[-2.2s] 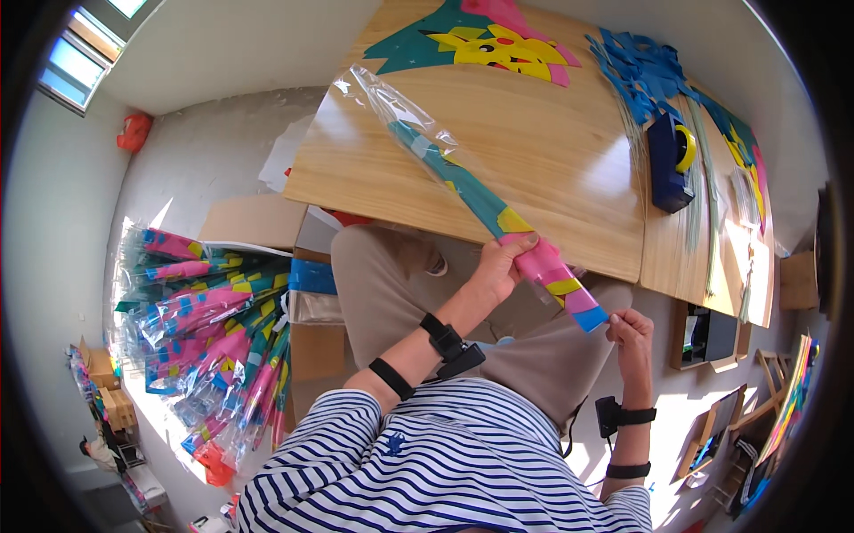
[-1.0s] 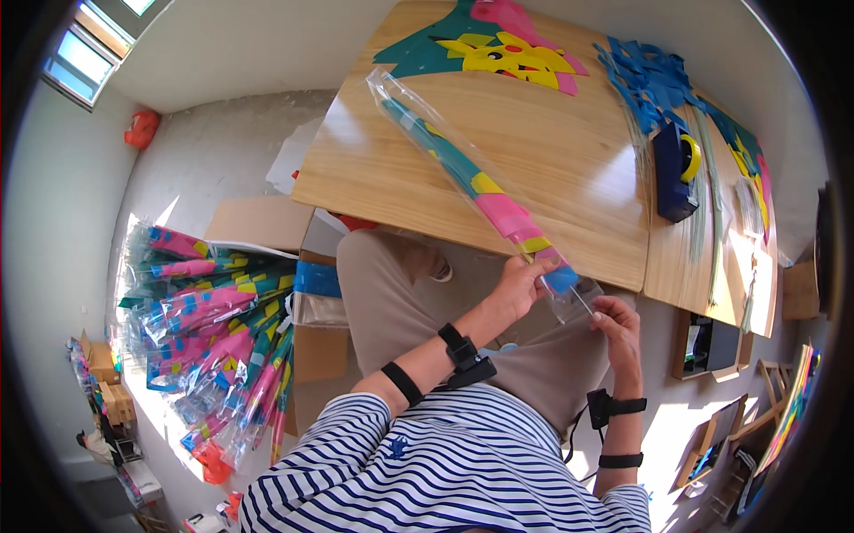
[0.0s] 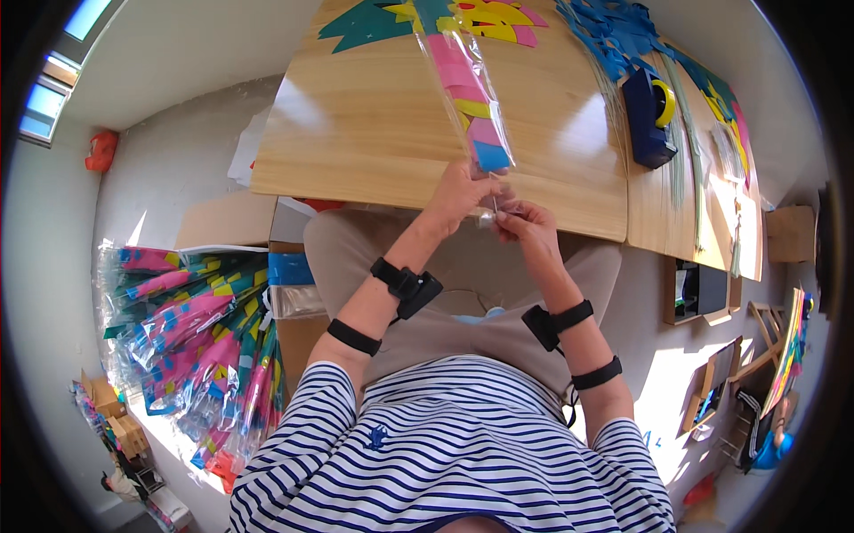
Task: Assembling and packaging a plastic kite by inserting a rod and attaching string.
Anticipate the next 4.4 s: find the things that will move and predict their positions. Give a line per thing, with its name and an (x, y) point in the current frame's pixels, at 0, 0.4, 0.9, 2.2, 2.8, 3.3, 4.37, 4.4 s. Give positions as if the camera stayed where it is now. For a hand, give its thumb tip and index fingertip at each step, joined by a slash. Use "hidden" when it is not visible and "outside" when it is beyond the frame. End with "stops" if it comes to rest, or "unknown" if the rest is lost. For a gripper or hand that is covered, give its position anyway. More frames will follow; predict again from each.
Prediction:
rolled kite in clear plastic sleeve: (451, 56) (466, 54) (464, 62) (465, 77) stops
left hand: (503, 183)/(500, 169) (442, 170)/(438, 148) (454, 212)/(465, 196) (483, 174)/(474, 160) stops
right hand: (499, 213)/(496, 213) (504, 203)/(504, 206) (503, 208)/(498, 198) (482, 204)/(480, 204) (484, 212)/(485, 208) (475, 206)/(472, 203) (499, 265)/(496, 264) (499, 266)/(496, 263)

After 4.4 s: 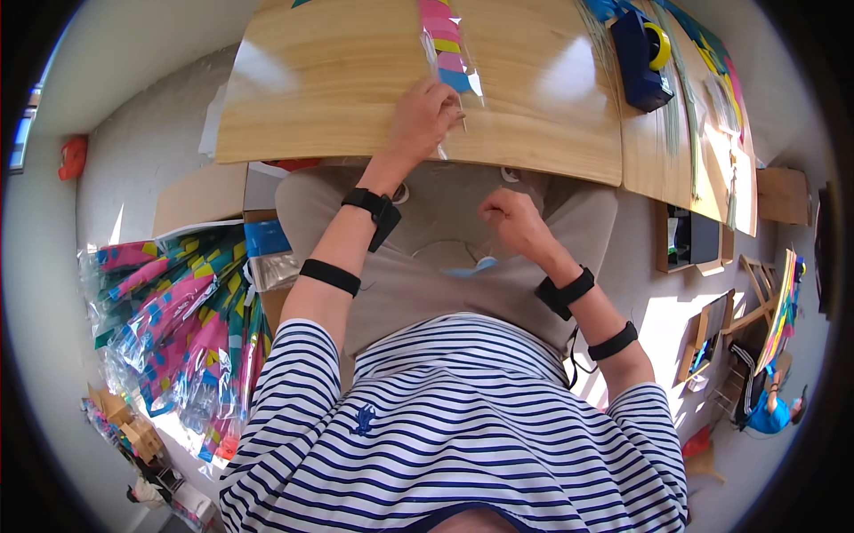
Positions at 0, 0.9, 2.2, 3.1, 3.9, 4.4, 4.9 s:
left hand: (460, 116)/(454, 99) (445, 202)/(444, 194) (438, 197)/(437, 186) (429, 168)/(417, 138) (445, 168)/(452, 134) (435, 159)/(437, 153) (423, 157)/(422, 153)
right hand: (488, 214)/(484, 211) (487, 197)/(481, 198) (479, 198)/(478, 198) (485, 217)/(485, 216) (494, 211)/(493, 208) (476, 173)/(461, 130) (477, 162)/(475, 142)

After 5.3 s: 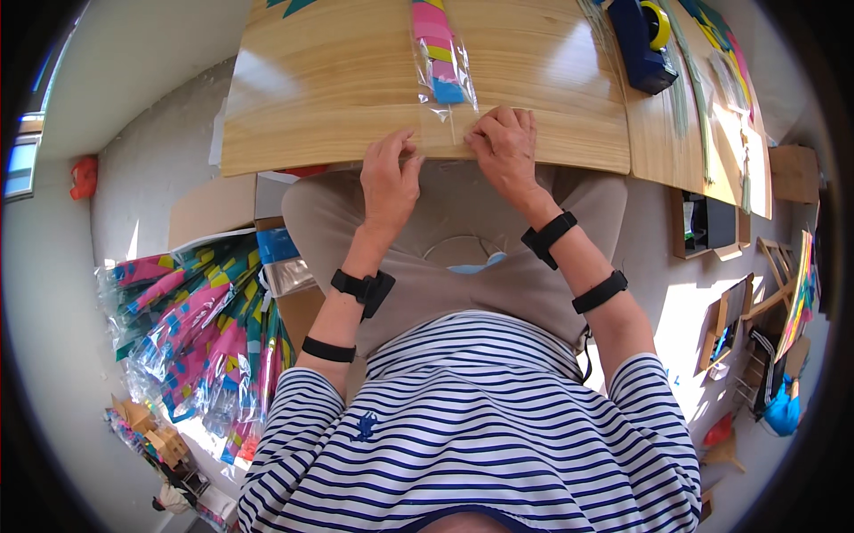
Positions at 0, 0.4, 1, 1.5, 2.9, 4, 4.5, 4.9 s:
rolled kite in clear plastic sleeve: (431, 24) (432, 24) (432, 24) (433, 24) (432, 17) (426, 29) (335, 117) (122, 281)
left hand: (416, 159)/(413, 138) (451, 195)/(458, 160) (449, 192)/(454, 154) (448, 188)/(454, 147) (440, 182)/(440, 143) (463, 173)/(470, 137) (384, 142)/(371, 101) (92, 338)/(91, 330)
right hand: (474, 136)/(479, 133) (470, 139)/(477, 135) (470, 138)/(478, 134) (471, 138)/(480, 136) (472, 182)/(476, 129) (495, 160)/(489, 134) (400, 290)/(374, 271) (404, 248)/(398, 232)

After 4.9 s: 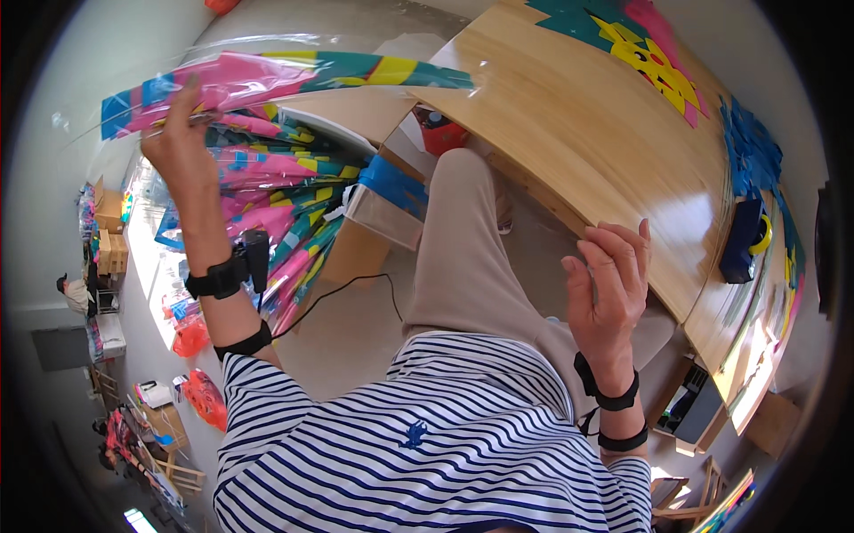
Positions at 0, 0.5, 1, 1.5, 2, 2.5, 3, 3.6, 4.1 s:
rolled kite in clear plastic sleeve: (274, 76) (199, 165) (277, 159) (269, 118) hidden hidden hidden hidden hidden
teal and pink Pikachu kite sheet: (634, 51) (634, 51) (634, 51) (634, 51) (634, 51) (638, 56) (597, 145) (600, 185) (606, 187)
left hand: (192, 88)/(195, 82) (156, 164)/(160, 171) (255, 144)/(257, 156) (283, 123)/(272, 122) (524, 35)/(512, 26) (563, 40)/(557, 37) (529, 218)/(530, 214) (554, 117)/(537, 99) (565, 106)/(553, 83)
right hand: (574, 260)/(585, 246) (526, 239)/(528, 231) (533, 235)/(541, 232) (592, 229)/(616, 194) (581, 237)/(609, 200) (581, 232)/(609, 198) (582, 203)/(609, 171) (579, 255)/(606, 220) (573, 260)/(603, 219)

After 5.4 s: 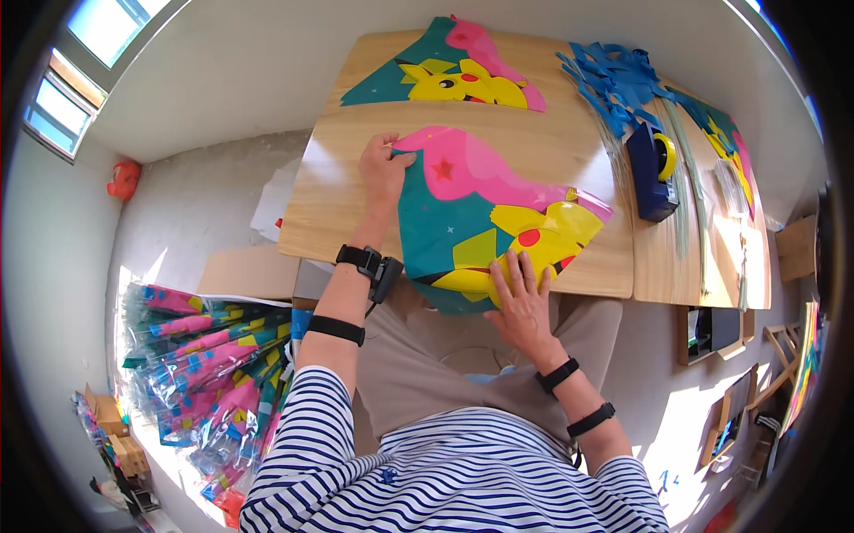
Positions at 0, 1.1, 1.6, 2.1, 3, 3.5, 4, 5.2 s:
teal and pink Pikachu kite sheet: (491, 224) (506, 263) (505, 266) (531, 230) (519, 193) (517, 189) (505, 188) (500, 242)
left hand: (413, 157)/(400, 138) (492, 218)/(487, 192) (468, 187)/(462, 179) (335, 134)/(326, 137) (397, 114)/(381, 88) (469, 248)/(448, 213) (455, 219)/(448, 181) (473, 326)/(472, 280)
right hand: (492, 314)/(496, 266) (513, 218)/(521, 205) (558, 212)/(554, 207) (686, 311)/(682, 311) (641, 308)/(637, 306) (568, 283)/(585, 254) (505, 316)/(519, 281) (535, 305)/(554, 273)

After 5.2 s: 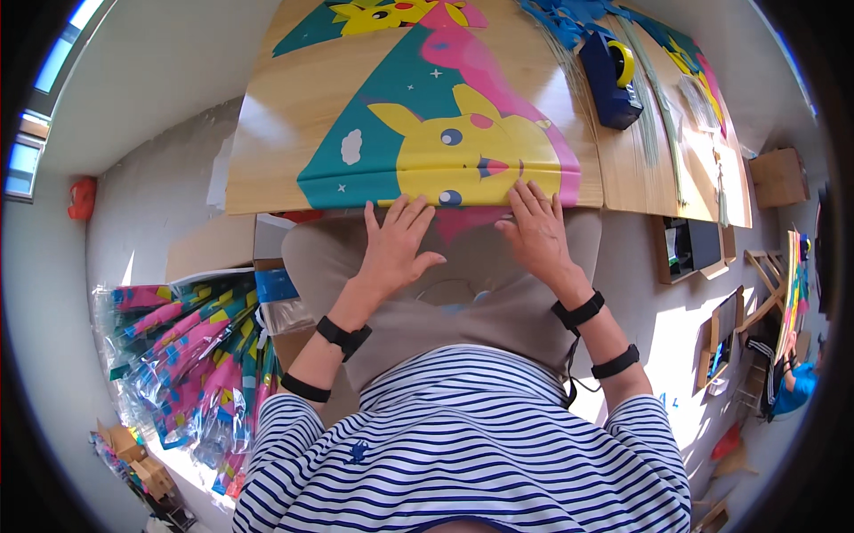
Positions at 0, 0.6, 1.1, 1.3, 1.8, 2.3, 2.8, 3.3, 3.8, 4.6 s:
left hand: (436, 253)/(426, 204) (415, 208)/(409, 176) (362, 204)/(352, 178) (322, 204)/(308, 181) (363, 207)/(346, 180) (364, 203)/(349, 180) (365, 209)/(346, 183) (367, 210)/(345, 182) (386, 211)/(363, 181) (348, 214)/(320, 185)
right hand: (499, 223)/(514, 186) (441, 220)/(448, 170) (445, 220)/(451, 172) (445, 219)/(451, 171) (454, 218)/(456, 173) (399, 221)/(405, 174) (421, 224)/(440, 174) (554, 198)/(579, 170) (459, 210)/(473, 166) unknown

